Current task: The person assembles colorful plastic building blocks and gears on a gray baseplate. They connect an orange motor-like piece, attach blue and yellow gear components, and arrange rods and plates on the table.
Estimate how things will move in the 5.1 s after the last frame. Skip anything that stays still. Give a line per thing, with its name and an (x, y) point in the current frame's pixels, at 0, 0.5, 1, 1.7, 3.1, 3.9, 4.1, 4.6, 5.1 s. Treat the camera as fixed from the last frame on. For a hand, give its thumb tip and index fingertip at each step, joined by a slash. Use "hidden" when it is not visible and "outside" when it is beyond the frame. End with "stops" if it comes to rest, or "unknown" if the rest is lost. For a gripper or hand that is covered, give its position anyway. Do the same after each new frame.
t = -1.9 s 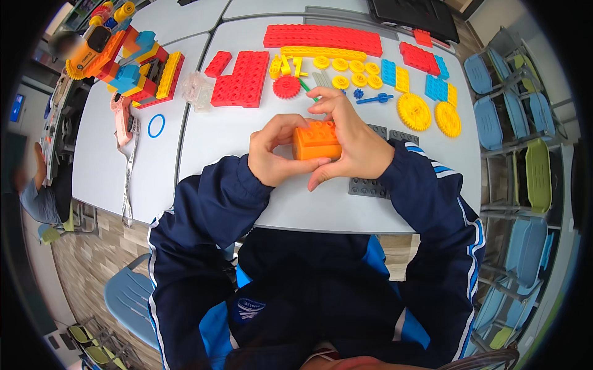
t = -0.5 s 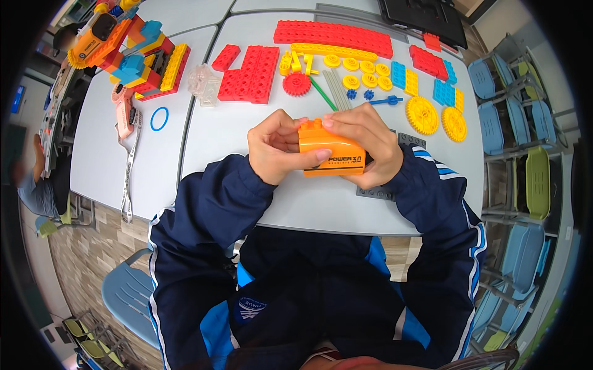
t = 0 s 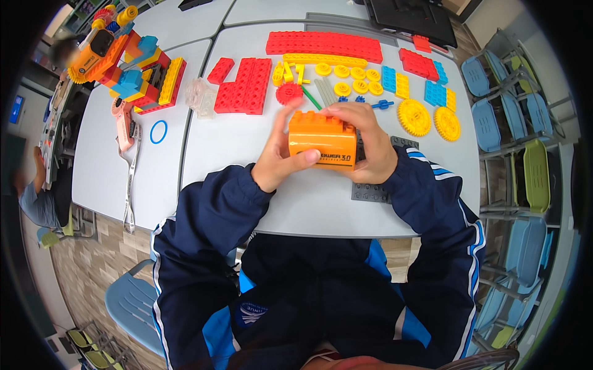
orange motor block: (322, 144) (322, 146) (313, 180) (334, 162) (327, 159) (322, 151) (324, 150) (328, 152) (315, 136)
small flat orange brick: (320, 120) (328, 141) (328, 170) (441, 62) (416, 88) stops
dark gray baseplate: (366, 191) (366, 191) (366, 191) (366, 191) (366, 191) (366, 191) (366, 191) (366, 191) (355, 173)
dark gray baseplate: (405, 143) (405, 143) (405, 143) (405, 143) (405, 143) (405, 143) (405, 143) (405, 173) (387, 173)
left hand: (318, 153)/(313, 117) (323, 167)/(314, 122) (326, 193)/(323, 150) (327, 184)/(331, 145) (317, 179)/(326, 142) (313, 170)/(320, 131) (316, 170)/(320, 132) (320, 173)/(324, 134) (305, 149)/(305, 124)
right hand: (332, 164)/(330, 110) (321, 170)/(338, 87) (317, 174)/(320, 146) (429, 63)/(430, 59) (436, 100)/(431, 85) (397, 181)/(385, 118) (379, 204)/(362, 126) (385, 215)/(392, 140) (368, 213)/(364, 153)

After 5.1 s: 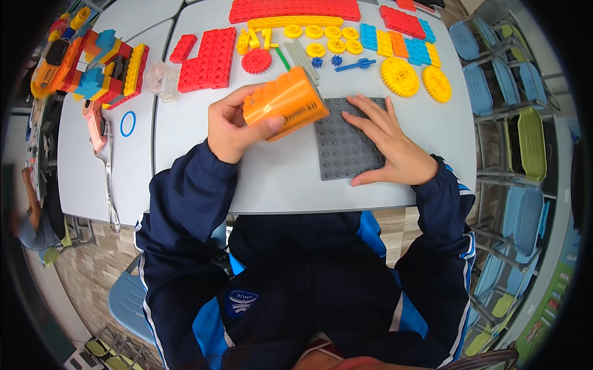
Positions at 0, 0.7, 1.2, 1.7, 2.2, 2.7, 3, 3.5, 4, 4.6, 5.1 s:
orange motor block: (286, 104) (287, 86) (325, 93) (333, 90) (333, 97) (331, 103) (331, 100) (332, 103) (333, 103) (352, 107) (371, 110)
dark gray baseplate: (335, 140) (331, 145) (331, 145) (331, 145) (331, 145) (331, 145) (331, 145) (331, 145) (331, 145) (320, 130) (336, 115)
dark gray baseplate: (372, 138) (369, 141) (369, 141) (369, 141) (369, 141) (369, 141) (369, 141) (369, 141) (369, 141) (338, 161) (341, 152)
left hand: (276, 118)/(275, 91) (271, 96)/(277, 74) (322, 103)/(315, 73) (328, 98)/(318, 71) (326, 118)/(319, 80) (324, 129)/(320, 85) (324, 126)/(318, 85) (319, 126)/(316, 85) (323, 129)/(317, 84) (313, 125)/(305, 76) (329, 181)/(327, 89)
right hand: (355, 183)/(345, 117) (362, 100)/(359, 77) (371, 89)/(361, 66) (357, 99)/(350, 67) (356, 109)/(351, 82) (353, 117)/(349, 93) (354, 117)/(348, 90) (351, 122)/(348, 94) (348, 127)/(348, 91) (366, 141)/(368, 87) (361, 142)/(365, 91)

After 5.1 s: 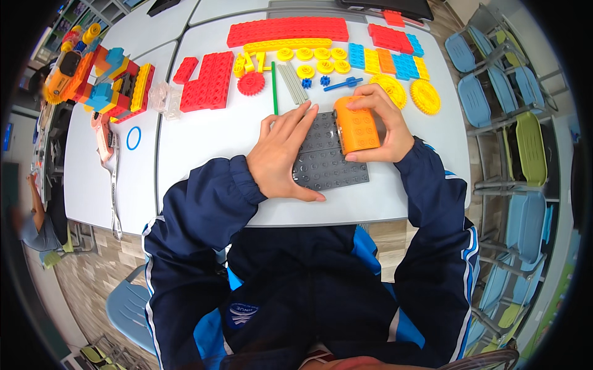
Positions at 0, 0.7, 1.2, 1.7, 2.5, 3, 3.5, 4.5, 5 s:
orange motor block: (357, 126) (356, 125) (357, 126) (357, 128) (358, 126) (354, 127) (373, 113) (389, 106) (389, 107)
dark gray baseplate: (331, 168) (331, 169) (332, 170) (331, 172) (333, 172) (329, 171) (331, 169) (336, 175) (354, 169)
left hand: (318, 196)/(314, 108) (312, 190)/(321, 113) (310, 192)/(322, 119) (325, 193)/(320, 123) (326, 191)/(323, 124) (328, 190)/(324, 122) (328, 191)/(323, 123) (300, 209)/(329, 149) (315, 196)/(336, 169)
right hand: (349, 158)/(350, 108) (349, 163)/(350, 98) (362, 169)/(349, 91) (344, 166)/(349, 99) (348, 161)/(351, 96) (340, 146)/(342, 129) (367, 129)/(374, 106) (383, 118)/(392, 98) (382, 118)/(391, 99)

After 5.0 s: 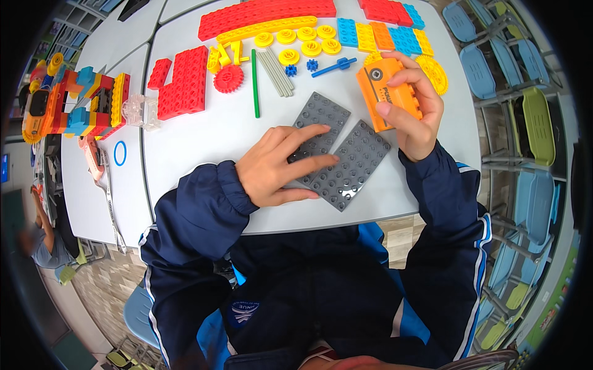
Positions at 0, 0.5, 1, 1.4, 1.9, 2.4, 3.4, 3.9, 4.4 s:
orange motor block: (388, 93) (389, 93) (383, 93) (376, 101) (366, 106) (375, 94) (353, 112) (351, 113) (360, 114)
dark gray baseplate: (313, 134) (311, 140) (299, 136) (295, 136) (301, 137) (299, 139) (296, 138) (299, 139) (301, 140)
dark gray baseplate: (351, 166) (351, 153) (344, 137) (342, 136) (348, 139) stops
left hand: (312, 195)/(332, 165) (319, 192)/(340, 168) (325, 187)/(337, 155) (322, 187)/(336, 151) (320, 186)/(335, 157) (320, 191)/(327, 161) (326, 185)/(327, 161) stops
right hand: (381, 106)/(390, 83) (381, 104)/(391, 81) (372, 103)/(381, 83) (368, 116)/(375, 93) (373, 115)/(371, 91) (361, 106)/(370, 85) (351, 113)/(345, 107) (350, 116)/(344, 111) (362, 124)/(350, 81)

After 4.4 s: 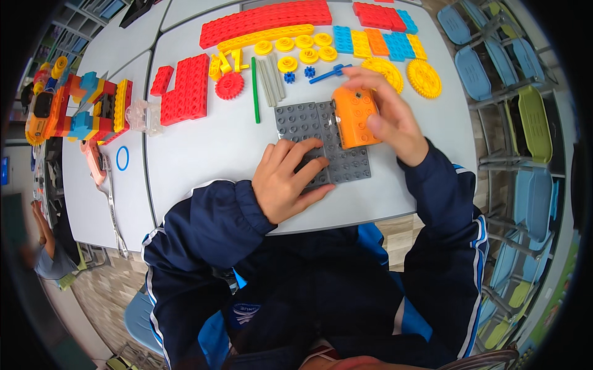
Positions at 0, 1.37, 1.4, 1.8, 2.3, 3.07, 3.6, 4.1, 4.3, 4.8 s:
orange motor block: (356, 117) (356, 119) (356, 120) (356, 118) (348, 123) (350, 140) (384, 101) (387, 100) (377, 119) (375, 117)
dark gray baseplate: (300, 143) (297, 147) (296, 147) (288, 140) (288, 140) (288, 140) (288, 140) (288, 140) (288, 140) (294, 157)
dark gray baseplate: (345, 144) (345, 144) (345, 144) (345, 147) (318, 144) (313, 153) (301, 142) (326, 105) (330, 116) (340, 121)
left hand: (322, 186)/(323, 164) (320, 189)/(322, 162) (319, 188)/(322, 161) (313, 175)/(314, 141) (306, 168)/(283, 101) (319, 201)/(310, 122) (322, 192)/(311, 120) (337, 150)/(309, 90) (330, 158)/(304, 92) (309, 173)/(302, 109)
right hand: (359, 128)/(347, 87) (370, 159)/(349, 79) (369, 159)/(350, 78) (363, 156)/(358, 65) (346, 174)/(360, 82) (338, 175)/(347, 93) (374, 106)/(390, 64) (399, 103)/(369, 63) (388, 125)/(363, 75) (371, 122)/(364, 82)

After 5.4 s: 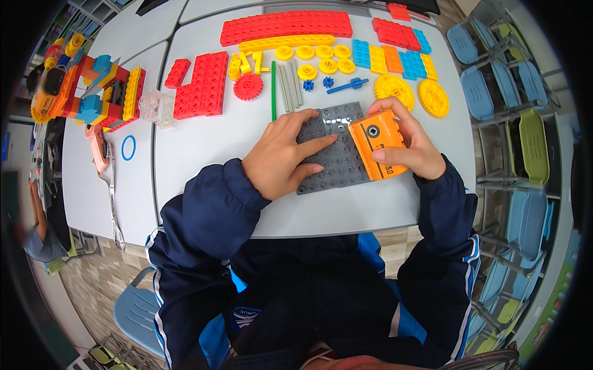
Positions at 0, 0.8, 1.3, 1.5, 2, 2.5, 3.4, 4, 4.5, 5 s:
orange motor block: (379, 145) (394, 121) (391, 117) (383, 122) (362, 151) (360, 156) (357, 162) (355, 166) (354, 177) (354, 173)
dark gray baseplate: (347, 144) (348, 147) (348, 148) (345, 122) stops
left hand: (313, 168)/(333, 139) (311, 166)/(333, 139) (315, 166)/(330, 133) (326, 161)/(329, 115) (340, 180)/(336, 123) (340, 186)/(337, 140) (346, 199)/(335, 145) (338, 195)/(334, 144) (336, 205)/(336, 155) (330, 198)/(342, 149)
right hand: (373, 157)/(372, 112) (390, 128)/(390, 89) (406, 113)/(386, 83) (390, 137)/(386, 82) (364, 182)/(368, 109) (360, 192)/(377, 131) (361, 194)/(358, 131) (353, 198)/(364, 128) (352, 210)/(361, 140) (349, 202)/(360, 151)

